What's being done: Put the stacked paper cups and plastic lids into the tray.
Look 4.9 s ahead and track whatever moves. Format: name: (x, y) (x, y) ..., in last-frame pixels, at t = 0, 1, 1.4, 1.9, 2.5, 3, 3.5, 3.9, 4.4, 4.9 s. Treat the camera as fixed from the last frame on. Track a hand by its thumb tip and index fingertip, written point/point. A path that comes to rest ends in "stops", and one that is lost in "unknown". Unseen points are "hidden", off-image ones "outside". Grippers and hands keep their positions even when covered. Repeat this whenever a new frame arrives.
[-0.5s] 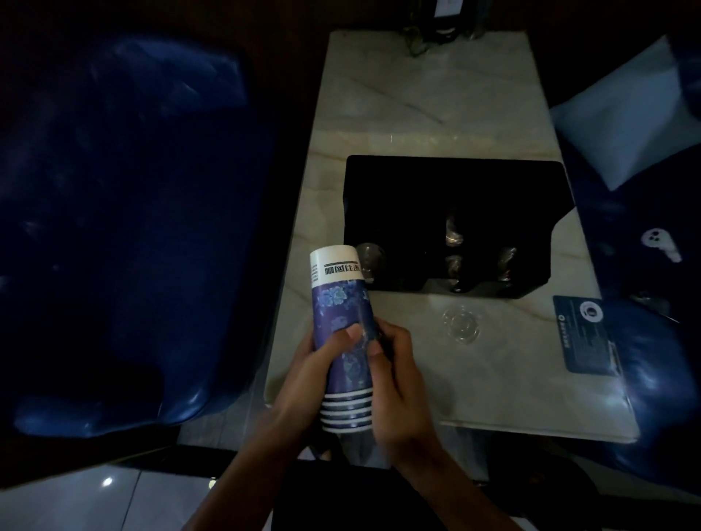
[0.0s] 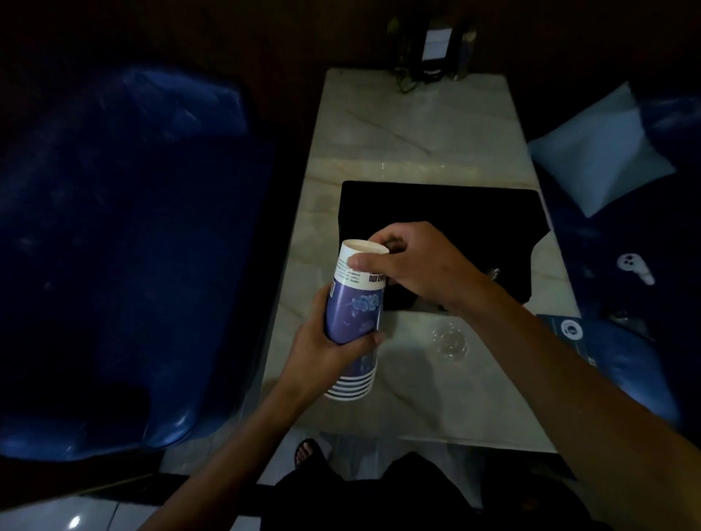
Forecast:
stack of blue patterned paper cups: (355, 320) (374, 161) (361, 184) (368, 209) (366, 219) stops
clear plastic lid: (449, 342) (449, 342) (449, 342) (449, 342) (449, 342) (449, 342) hidden hidden hidden (408, 363)
left hand: (382, 339)/(350, 284) (335, 383)/(318, 328) (335, 384)/(316, 329) (334, 380)/(315, 327) (334, 378)/(316, 327) (335, 381)/(316, 329) (329, 385)/(315, 330) (329, 386)/(313, 331) (331, 386)/(313, 331) (390, 349)/(397, 357)
right hand: (350, 261)/(364, 256) (381, 122)/(407, 118) (351, 164)/(379, 151) (362, 213)/(372, 191) (370, 213)/(389, 163) (437, 374)/(444, 390) (428, 347)/(444, 316) (430, 362)/(430, 329) (433, 344)/(428, 333) (429, 341)/(408, 338)

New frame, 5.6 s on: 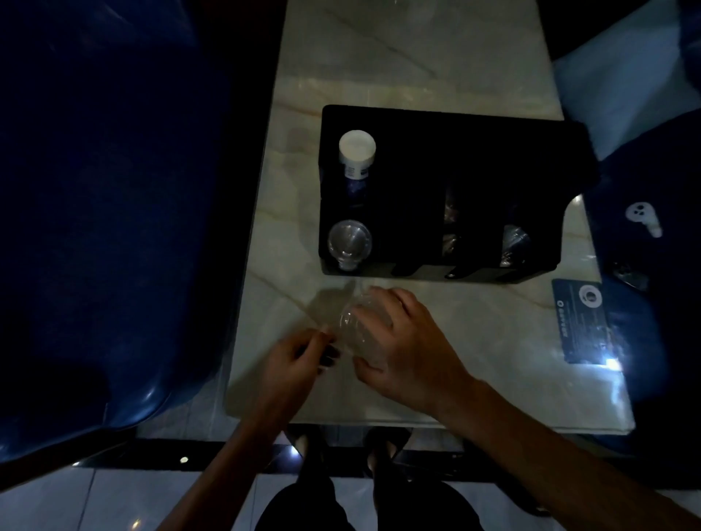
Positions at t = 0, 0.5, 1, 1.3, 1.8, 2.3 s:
clear plastic lid: (365, 326) (348, 243) (341, 242) hidden hidden hidden
left hand: (332, 329)/(339, 342) (309, 381)/(280, 308) stops
right hand: (359, 356)/(359, 308) (337, 263)/(342, 222) (332, 252)/(338, 219) (332, 250)/(341, 224) (330, 246)/(344, 214) (330, 247)/(346, 212)

